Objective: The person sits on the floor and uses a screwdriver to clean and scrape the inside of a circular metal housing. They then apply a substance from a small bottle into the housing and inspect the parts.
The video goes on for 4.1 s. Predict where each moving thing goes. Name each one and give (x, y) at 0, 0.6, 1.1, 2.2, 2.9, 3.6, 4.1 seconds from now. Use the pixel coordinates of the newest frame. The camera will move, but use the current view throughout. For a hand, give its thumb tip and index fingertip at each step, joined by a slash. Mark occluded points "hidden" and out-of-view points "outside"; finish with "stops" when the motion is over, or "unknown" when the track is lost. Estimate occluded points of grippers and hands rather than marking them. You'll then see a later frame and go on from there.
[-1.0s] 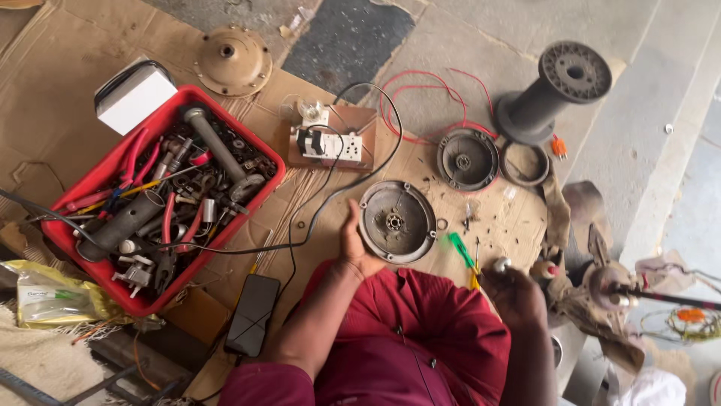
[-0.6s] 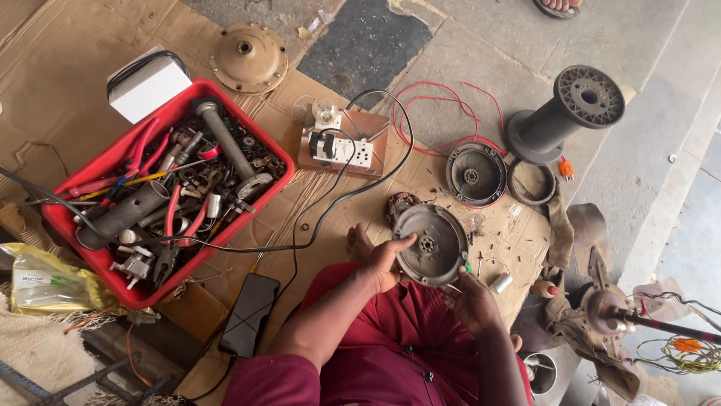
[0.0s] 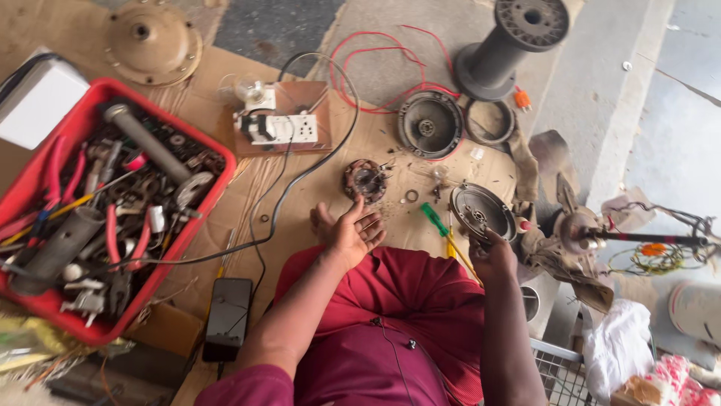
round gray metal housing cover: (482, 214) (483, 205) (480, 209) (477, 199) stops
green-handled screwdriver: (443, 229) (443, 229) (443, 229) (443, 229) (443, 229) (443, 229) (450, 216)
left hand: (360, 199)/(371, 209) (348, 197)/(348, 209) (339, 191)/(349, 211) (349, 179)/(360, 190) (351, 168)/(369, 189) (348, 177)/(361, 190) (348, 184)/(361, 199)
right hand: (488, 223)/(482, 222) (486, 216)/(478, 215) (482, 228)/(475, 229) (476, 231)/(469, 228) (483, 240)/(483, 237) (459, 249)/(460, 249) (471, 244)/(474, 235)

